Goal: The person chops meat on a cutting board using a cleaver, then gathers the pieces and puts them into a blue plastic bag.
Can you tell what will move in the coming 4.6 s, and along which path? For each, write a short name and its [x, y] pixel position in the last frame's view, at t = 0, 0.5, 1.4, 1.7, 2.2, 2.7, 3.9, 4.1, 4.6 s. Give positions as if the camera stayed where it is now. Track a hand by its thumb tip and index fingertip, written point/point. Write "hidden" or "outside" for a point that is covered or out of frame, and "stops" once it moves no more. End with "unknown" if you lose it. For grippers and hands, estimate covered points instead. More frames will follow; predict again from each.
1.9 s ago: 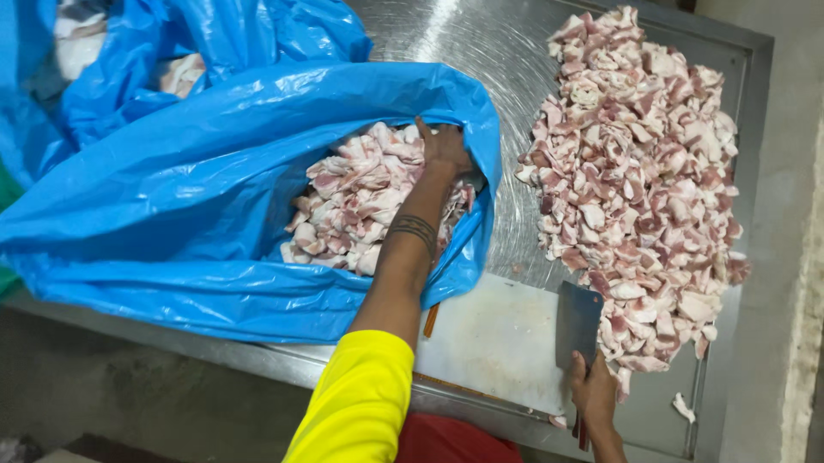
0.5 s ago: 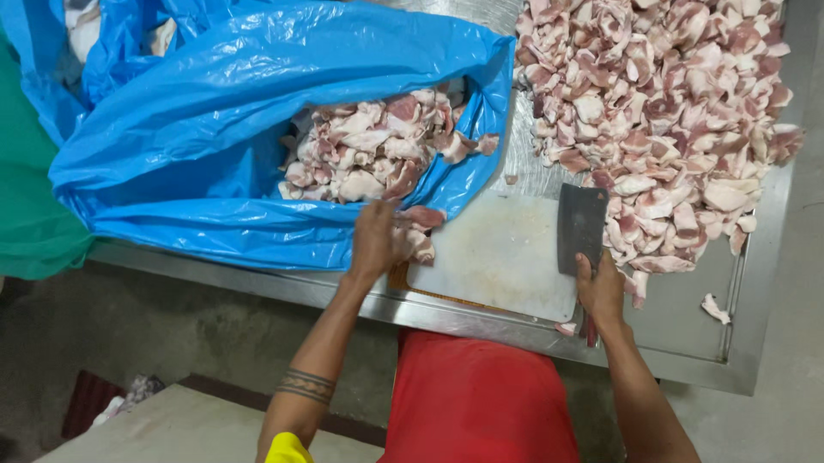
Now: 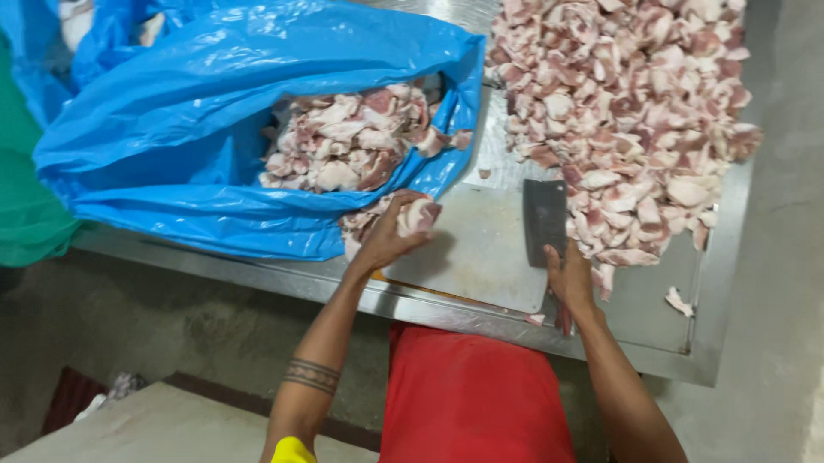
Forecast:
steel meat cleaver: [547, 234] [511, 260] [499, 272] [472, 209] [471, 243] [542, 219] [483, 223] [538, 216] [567, 246]
rounded pink and white meat chunk: [417, 216] [488, 250] [478, 255] [472, 252] [478, 260] hidden hidden hidden hidden
small fatty meat chunk: hidden hidden [396, 228] [396, 228] [396, 228] [384, 234] [490, 269] [503, 231] hidden
long pink meat strip: hidden [408, 209] [408, 209] [408, 209] [408, 209] [408, 209] [408, 209] [408, 209] [445, 227]
left hand: [427, 239]/[417, 208] [489, 254]/[474, 241] [479, 264]/[475, 251] [476, 264]/[472, 255] [469, 262]/[466, 258] [427, 239]/[417, 219] [485, 271]/[476, 262] [487, 251]/[475, 233] [444, 224]/[436, 227]
right hand: [546, 247]/[556, 240] [527, 294]/[535, 286] [508, 302]/[518, 301] [484, 246]/[494, 241] [484, 276]/[493, 272] [537, 241]/[543, 233] [496, 250]/[508, 246] [536, 241]/[551, 229] [562, 270]/[573, 268]

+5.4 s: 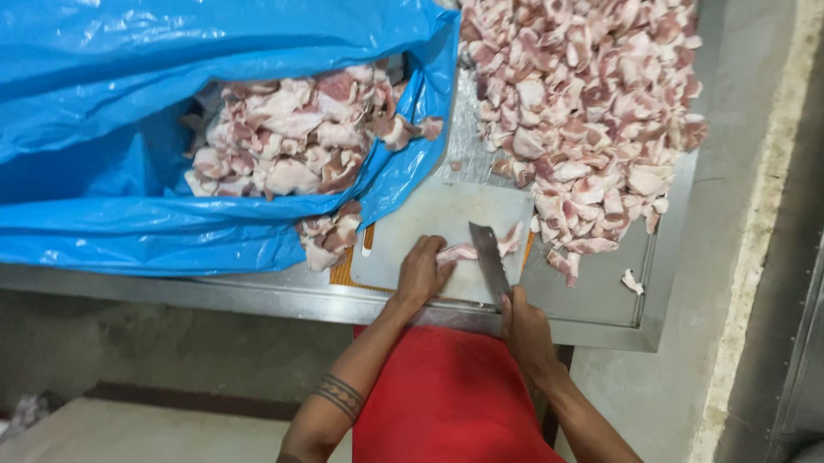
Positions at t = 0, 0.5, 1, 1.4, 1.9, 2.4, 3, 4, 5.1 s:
steel meat cleaver: [491, 265] [425, 204] [558, 241] [528, 264] [495, 205] [515, 172] [501, 242] [528, 202] [464, 241]
handful of raw meat scraps: [328, 235] [328, 235] [328, 235] [328, 235] [328, 235] [304, 244] [312, 238] [312, 238] hidden
long pink meat strip: [463, 252] [505, 237] [505, 237] [514, 237] [438, 204] hidden hidden hidden hidden
pale fatty meat piece: hidden hidden hidden hidden hidden [296, 257] [438, 244] hidden hidden
left hand: [450, 261]/[444, 248] [438, 259]/[438, 257] [502, 234]/[491, 195] [507, 251]/[502, 246] [440, 226]/[424, 204] [309, 261]/[276, 250] [448, 268]/[433, 233] [365, 216]/[370, 196] [455, 251]/[452, 247]
right hand: [502, 297]/[509, 297] [443, 240]/[449, 223] [560, 259]/[563, 258] [537, 300]/[546, 295] [502, 234]/[506, 226] [515, 196]/[521, 191] [507, 263]/[510, 259] [527, 222]/[538, 225] [473, 275]/[482, 273]

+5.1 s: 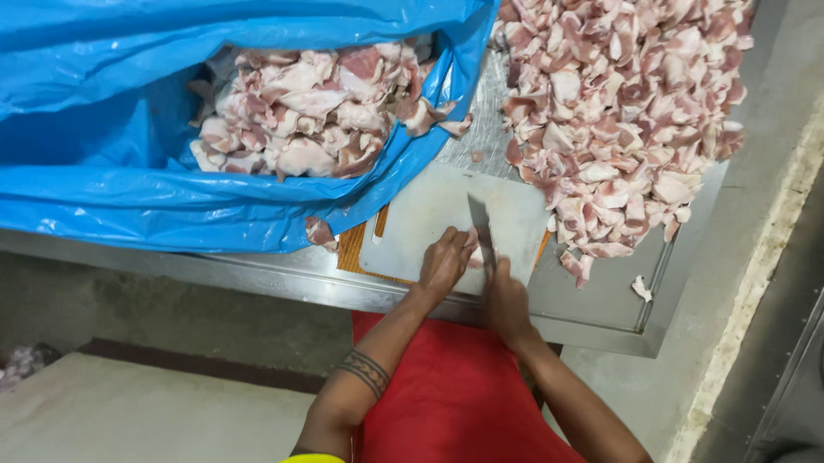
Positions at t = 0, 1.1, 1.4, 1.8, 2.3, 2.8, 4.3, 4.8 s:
steel meat cleaver: [483, 235] [508, 159] [508, 122] [524, 187] [532, 214] [527, 210] [542, 224] [525, 226]
small reddish meat scrap: [319, 233] [305, 223] [356, 207] hidden hidden hidden hidden hidden
open blue plastic bag of meat: [245, 113] [245, 113] [245, 113] [245, 113] [245, 113] [194, 82] [255, 72] [198, 94]
left hand: [473, 245]/[470, 241] [310, 234]/[298, 217] [364, 213]/[355, 195] [324, 81]/[279, 37] [323, 16]/outside [298, 17]/outside [216, 84]/[232, 77] [352, 110]/[356, 42]
right hand: [489, 270]/[498, 269] [525, 180]/[534, 178] [507, 143]/[516, 138] [525, 203]/[526, 209] [525, 232]/[527, 235] [520, 227]/[520, 234] [534, 240]/[534, 241] [517, 241]/[519, 245]

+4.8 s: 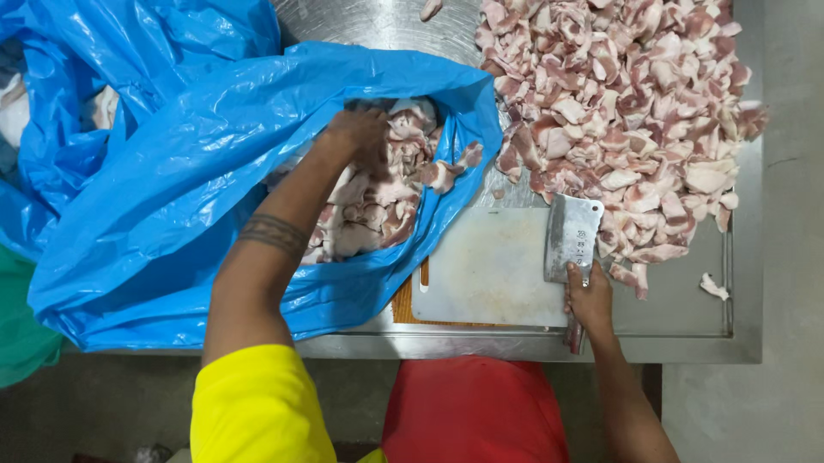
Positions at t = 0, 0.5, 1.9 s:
left hand: [390, 180]/[382, 122] [389, 197]/[374, 162] [382, 228]/[355, 203]
right hand: [569, 265]/[571, 268] [565, 278]/[567, 284] [556, 261]/[557, 258]

